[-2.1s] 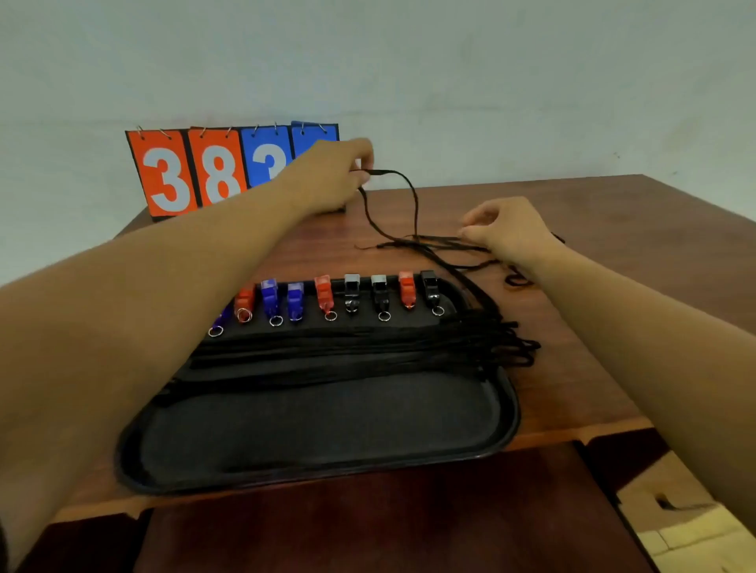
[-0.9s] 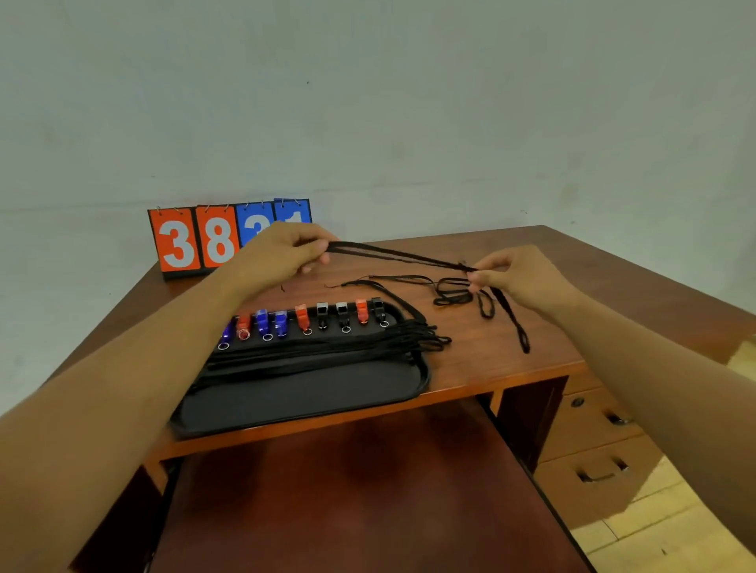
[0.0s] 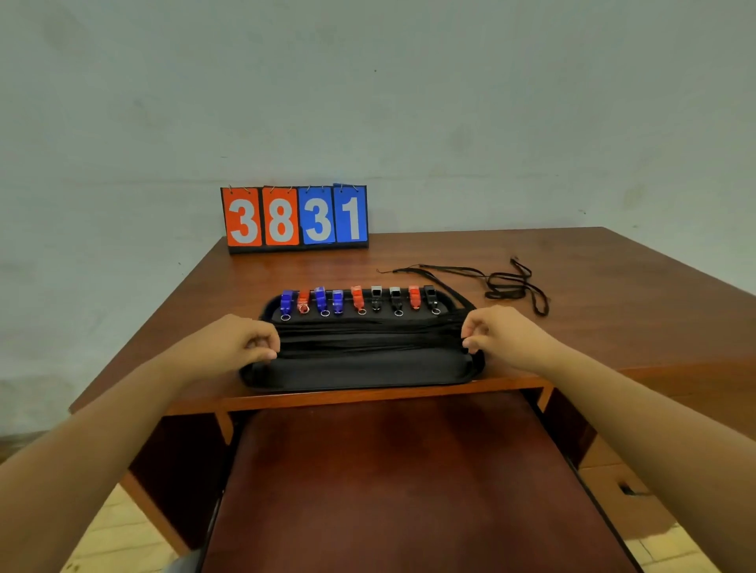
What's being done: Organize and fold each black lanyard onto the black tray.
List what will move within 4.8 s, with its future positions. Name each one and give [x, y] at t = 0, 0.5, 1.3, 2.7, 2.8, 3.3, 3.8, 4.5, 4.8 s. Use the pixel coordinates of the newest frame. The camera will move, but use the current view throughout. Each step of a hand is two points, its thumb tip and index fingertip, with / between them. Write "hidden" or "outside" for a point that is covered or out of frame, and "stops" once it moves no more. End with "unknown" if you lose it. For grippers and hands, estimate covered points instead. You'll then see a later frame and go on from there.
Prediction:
black lanyard: [451, 292] [451, 292] [461, 297] [440, 277] [426, 307] [378, 346] [368, 346] hidden hidden
left hand: [275, 357]/[280, 357] [270, 349]/[273, 347] [409, 289]/[409, 292] [384, 284]/[392, 288] [363, 305]/[370, 312] [293, 348]/[297, 348] [274, 352]/[278, 349] [405, 293]/[402, 288] [466, 292]/[463, 290]
right hand: [465, 341]/[465, 342] [458, 338]/[453, 334] [464, 300]/[472, 305] [488, 269]/[486, 277] [479, 301]/[479, 309] [465, 341]/[458, 343] [453, 337]/[452, 337] [519, 297]/[520, 298] [529, 301]/[543, 303]

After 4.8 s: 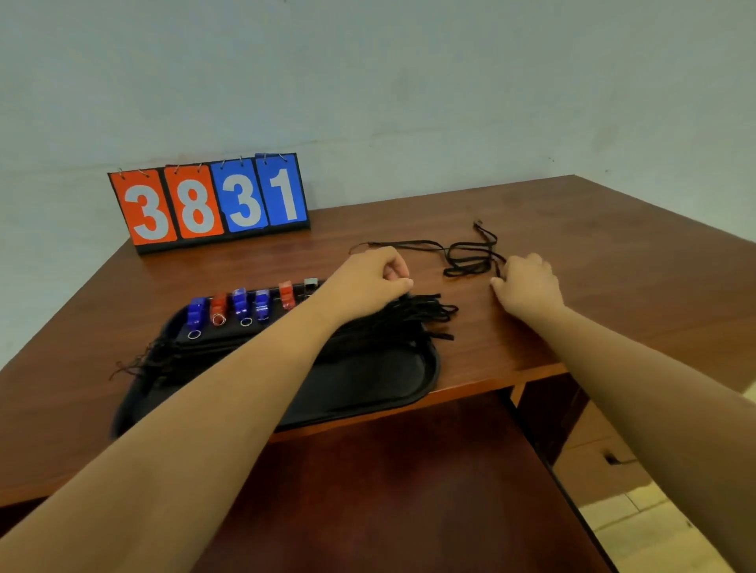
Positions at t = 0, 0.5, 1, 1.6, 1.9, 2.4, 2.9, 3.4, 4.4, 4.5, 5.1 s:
black lanyard: [463, 252] [554, 190] hidden hidden hidden hidden hidden [178, 497] [135, 491] [138, 483] hidden
left hand: [413, 279]/[409, 276] [490, 244]/[478, 201] [493, 180]/[498, 197] [420, 234]/[436, 251] [351, 220]/[366, 237] [287, 259]/[286, 301] [273, 279]/[283, 303] [166, 360]/[173, 377] [132, 386]/[133, 394] [133, 387]/[131, 393] [296, 289]/[297, 291]
right hand: [495, 276]/[511, 276] [485, 192]/[479, 200] [565, 173]/[575, 174] [475, 237]/[451, 229] [398, 261]/[379, 297] [416, 304]/[418, 311] [340, 323]/[353, 331] [374, 344]/[369, 355] [403, 347]/[399, 347] [400, 348]/[397, 348] [476, 286]/[476, 288]

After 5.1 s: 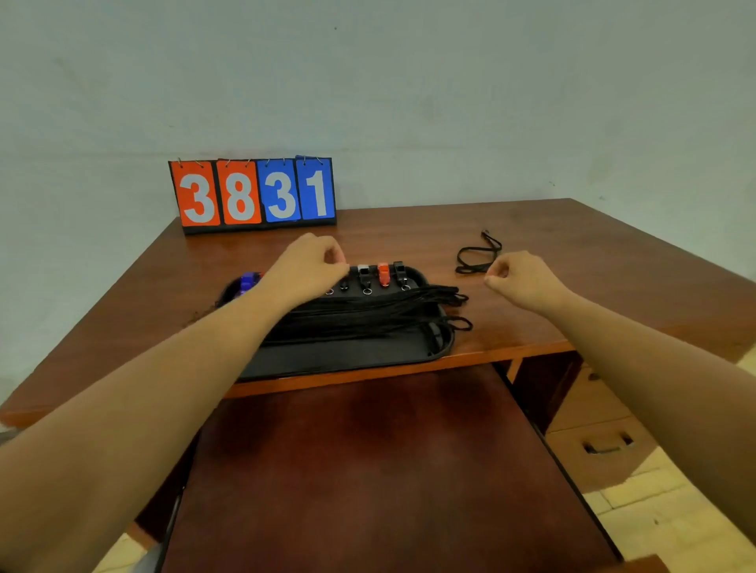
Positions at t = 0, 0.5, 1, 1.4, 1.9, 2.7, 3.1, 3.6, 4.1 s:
black lanyard: [477, 258] [478, 257] [494, 250] [517, 190] [479, 178] [434, 249] [389, 317] [379, 285] [367, 320]
left hand: [345, 265]/[345, 267] [459, 263]/[458, 259] [490, 251]/[486, 254] [500, 160]/[503, 160] [451, 250]/[450, 229] [360, 277]/[360, 310] [358, 298]/[355, 307] [343, 311]/[341, 313] [300, 325]/[306, 325]
right hand: [486, 276]/[486, 279] [486, 273]/[485, 252] [502, 249]/[503, 255] [524, 192]/[524, 195] [487, 170]/[496, 177] [512, 218]/[522, 212] [470, 286]/[450, 266] [394, 286]/[391, 298] [422, 286]/[414, 311]

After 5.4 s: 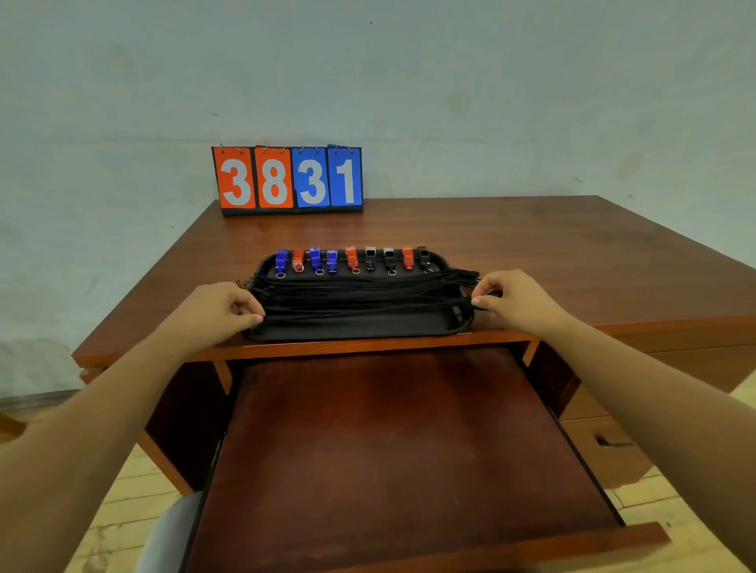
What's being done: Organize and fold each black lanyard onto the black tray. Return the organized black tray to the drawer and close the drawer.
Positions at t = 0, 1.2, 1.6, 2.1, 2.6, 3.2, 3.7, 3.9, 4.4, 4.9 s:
black tray: [357, 293] [357, 293] [355, 293] [362, 302] [383, 384] [402, 458] [391, 437] stops
left hand: [261, 317]/[265, 316] [243, 272]/[242, 281] [250, 277]/[249, 288] [238, 283]/[238, 299] [230, 359]/[231, 385] [240, 426]/[248, 437] [260, 415]/[261, 420] [262, 410]/[259, 422] [257, 414]/[248, 410] [343, 544]/[333, 509]
right hand: [472, 298]/[473, 302] [462, 275]/[470, 296] [459, 276]/[466, 299] [479, 285]/[501, 305] [527, 348]/[538, 379] [538, 411]/[564, 454] [511, 400]/[533, 429] [505, 395]/[524, 423] [520, 391]/[519, 399] [431, 564]/[431, 489]

